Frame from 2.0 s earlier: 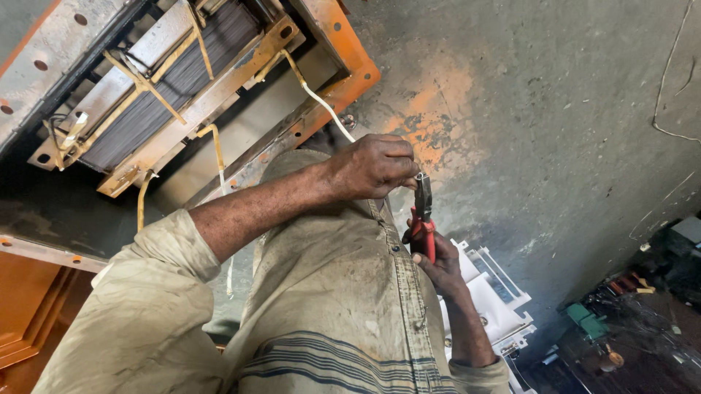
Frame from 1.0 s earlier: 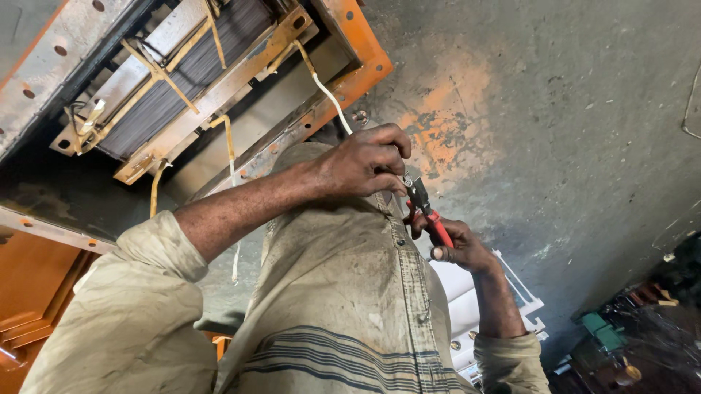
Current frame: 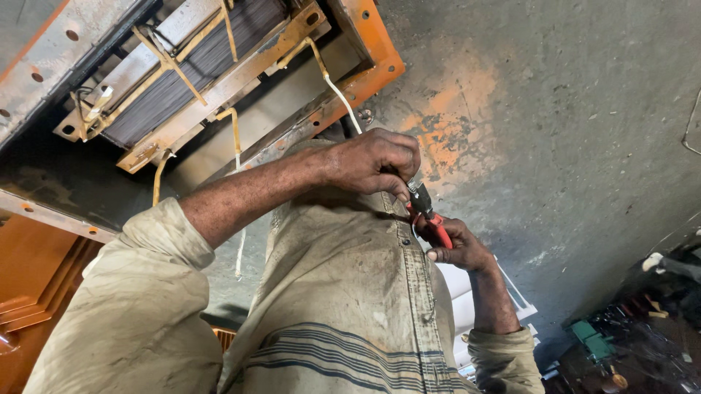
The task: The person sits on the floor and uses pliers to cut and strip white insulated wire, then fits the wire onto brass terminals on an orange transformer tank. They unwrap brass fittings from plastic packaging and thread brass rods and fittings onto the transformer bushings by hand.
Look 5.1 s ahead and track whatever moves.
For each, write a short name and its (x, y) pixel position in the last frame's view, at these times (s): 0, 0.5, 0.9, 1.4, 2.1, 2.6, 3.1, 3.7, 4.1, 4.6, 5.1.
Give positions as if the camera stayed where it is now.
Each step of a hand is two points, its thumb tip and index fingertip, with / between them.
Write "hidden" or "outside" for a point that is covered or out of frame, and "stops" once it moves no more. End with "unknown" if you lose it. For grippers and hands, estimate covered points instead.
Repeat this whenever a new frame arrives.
red-handled pliers: (428, 216) (426, 213) (434, 201) (438, 196) (493, 182) (444, 218) (194, 271) (26, 360) outside outside outside
white insulated lead wire: (344, 102) (347, 98) (348, 101) (351, 97) (343, 85) (343, 85) hidden hidden hidden hidden hidden
left hand: (404, 201)/(394, 176) (401, 199)/(400, 178) (405, 194)/(410, 182) (405, 187)/(411, 176) (440, 89)/(429, 80) (341, 233)/(328, 215) (201, 308)/(196, 305) (92, 371)/(91, 370) outside outside outside
right hand: (430, 260)/(426, 242) (426, 254)/(420, 233) (426, 233)/(440, 230) (430, 205)/(441, 209) (474, 208)/(467, 209) (408, 246)/(409, 236) (219, 284)/(223, 276) (52, 366)/(42, 358) outside (66, 350)/(46, 345) (85, 363)/(70, 361)

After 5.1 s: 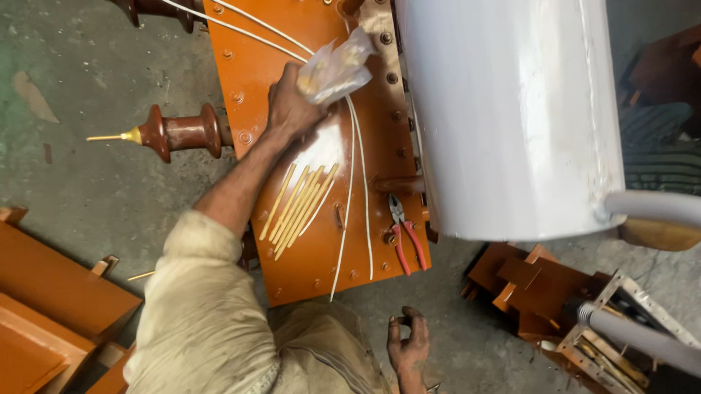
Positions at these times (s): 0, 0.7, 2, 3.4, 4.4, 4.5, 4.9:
small clear plastic bag: (334, 72) (371, 303) (413, 322) (318, 351) (302, 351) (296, 352) (332, 344)
small clear plastic bag: hidden (318, 250) (336, 195) stops
small clear plastic bag: hidden (303, 241) (331, 173) stops
brass terminal stud: hidden (375, 288) (409, 317) hidden hidden hidden (330, 344)
left hand: (331, 104)/(309, 75) (317, 272)/(301, 245) (367, 287)/(370, 295) (316, 330)/(320, 322) (302, 324)/(302, 330) (296, 324)/(296, 329) (333, 312)/(332, 309)
right hand: (393, 317)/(405, 307) (363, 281)/(361, 273) (395, 325)/(402, 303) (318, 356)/(319, 354) (302, 365)/(308, 360) (287, 371)/(302, 367) (315, 361)/(332, 342)

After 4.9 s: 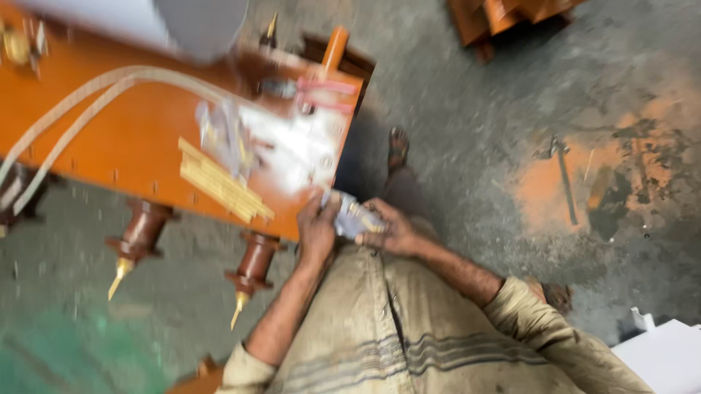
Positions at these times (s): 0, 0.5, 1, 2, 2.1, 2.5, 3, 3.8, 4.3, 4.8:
small clear plastic bag: (353, 217) (375, 234) (381, 192) (483, 141) (454, 134) (414, 156) stops
small clear plastic bag: (233, 139) (233, 139) (233, 139) (233, 139) (233, 139) (233, 139) (227, 131) (306, 207) (337, 219) (324, 245)
brass terminal stud: (359, 219) (379, 236) (402, 205) (223, 214) (259, 201) (296, 145) (283, 130) (291, 135) stops
brass terminal stud: (241, 153) (241, 153) (241, 153) (241, 153) (241, 153) (241, 153) (232, 139) (333, 231) (347, 215) (333, 233)
left hand: (335, 201)/(338, 200) (364, 193)/(364, 213) (300, 187)/(291, 182) (174, 191)/(190, 203) (225, 177)/(239, 185) (276, 126)/(251, 129) (237, 153)/(205, 154) (279, 195)/(282, 190) (318, 203)/(328, 212) (309, 238)/(316, 229)
right hand: (359, 239)/(361, 216) (378, 245)/(377, 237) (394, 212)/(402, 200) (481, 163)/(490, 174) (442, 156)/(459, 148) (279, 147)/(278, 125) (282, 160)/(288, 131) (308, 219)/(307, 212) (337, 228)/(349, 227) (331, 245)/(342, 238)

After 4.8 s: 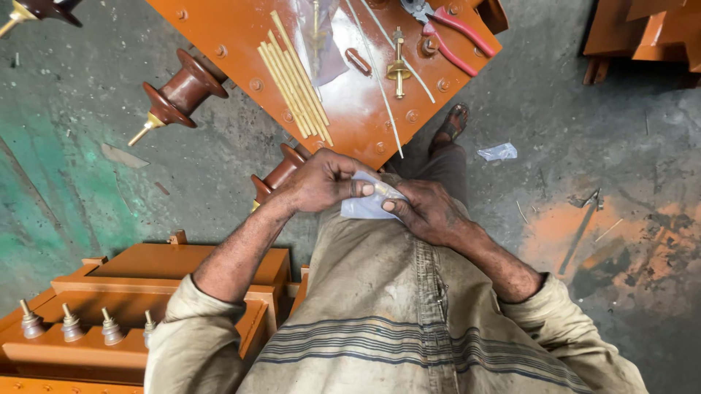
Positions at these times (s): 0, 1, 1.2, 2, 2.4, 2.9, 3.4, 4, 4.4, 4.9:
small clear plastic bag: (370, 198) (366, 208) (363, 205) (373, 220) (380, 235) (401, 208) (391, 205) (386, 237) (388, 243) (395, 208)
brass terminal stud: (384, 192) (379, 200) (374, 197) (377, 221) (379, 233) (400, 205) (396, 201) (390, 237) (391, 244) (402, 203)
left hand: (368, 188)/(376, 182) (359, 189)/(366, 191) (355, 171)/(366, 183) (393, 170)/(388, 195) (404, 183)/(387, 205) (421, 141)/(402, 164) (401, 159)/(390, 184) (383, 207)/(368, 209) (393, 214)/(376, 213) (386, 157)/(370, 177)
right hand: (386, 206)/(396, 202) (378, 215)/(397, 209) (375, 211)/(389, 199) (367, 238)/(374, 214) (373, 253)/(374, 233) (387, 217)/(396, 204) (387, 219)/(395, 199) (384, 257)/(399, 240) (386, 264)/(393, 244) (393, 221)/(405, 210)

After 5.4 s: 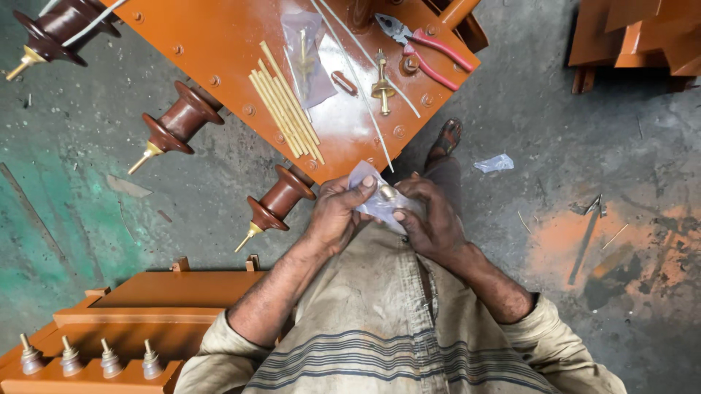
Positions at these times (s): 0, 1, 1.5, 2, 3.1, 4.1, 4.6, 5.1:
small clear plastic bag: (380, 197) (357, 208) (364, 189) (376, 199) (347, 234) (316, 259) (326, 235) (356, 260)
brass terminal stud: (389, 196) (364, 214) (378, 191) (381, 194) (345, 224) (322, 255) (333, 235) (363, 261)
left hand: (368, 178)/(381, 184) (342, 184)/(363, 186) (343, 169)/(350, 166) (359, 158)/(372, 166) (318, 191)/(347, 192) (292, 240)/(287, 240) (322, 235)/(299, 249) (357, 271)/(346, 276)
right hand: (399, 212)/(412, 193) (378, 223)/(375, 214) (371, 214)/(377, 186) (377, 213)/(385, 178) (331, 239)/(331, 214) (331, 257)/(332, 251) (354, 244)/(340, 223) (382, 261)/(375, 254)

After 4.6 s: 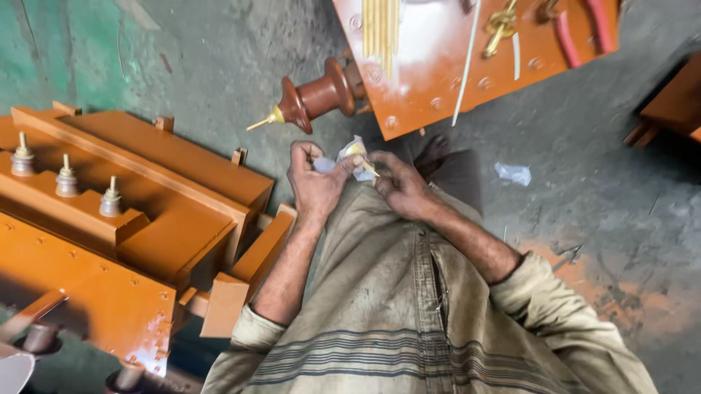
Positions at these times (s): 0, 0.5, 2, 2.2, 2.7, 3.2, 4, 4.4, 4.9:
small clear plastic bag: (350, 160) (374, 198) (215, 71) (209, 77) (262, 103) hidden hidden hidden hidden
small clear plastic bag: outside outside outside outside outside outside (402, 17) (418, 64) (425, 123)
brass terminal stud: (361, 163) (383, 200) (345, 72) (383, 58) outside outside outside stops
brass terminal stud: outside outside outside outside outside outside (415, 13) (424, 63) (428, 121)
left hand: (351, 157)/(320, 161) (373, 209)/(358, 209) (196, 61)/(204, 79) (193, 56)/(197, 81) (233, 108)/(232, 113) outside (396, 19)/(438, 16) (392, 21)/(402, 18) (423, 79)/(427, 84)
right hand: (374, 182)/(371, 155) (401, 211)/(396, 201) (356, 122)/(346, 119) (384, 88)/(381, 93) outside (507, 20)/outside (438, 42)/outside (411, 99)/(437, 91) (415, 125)/(433, 101)

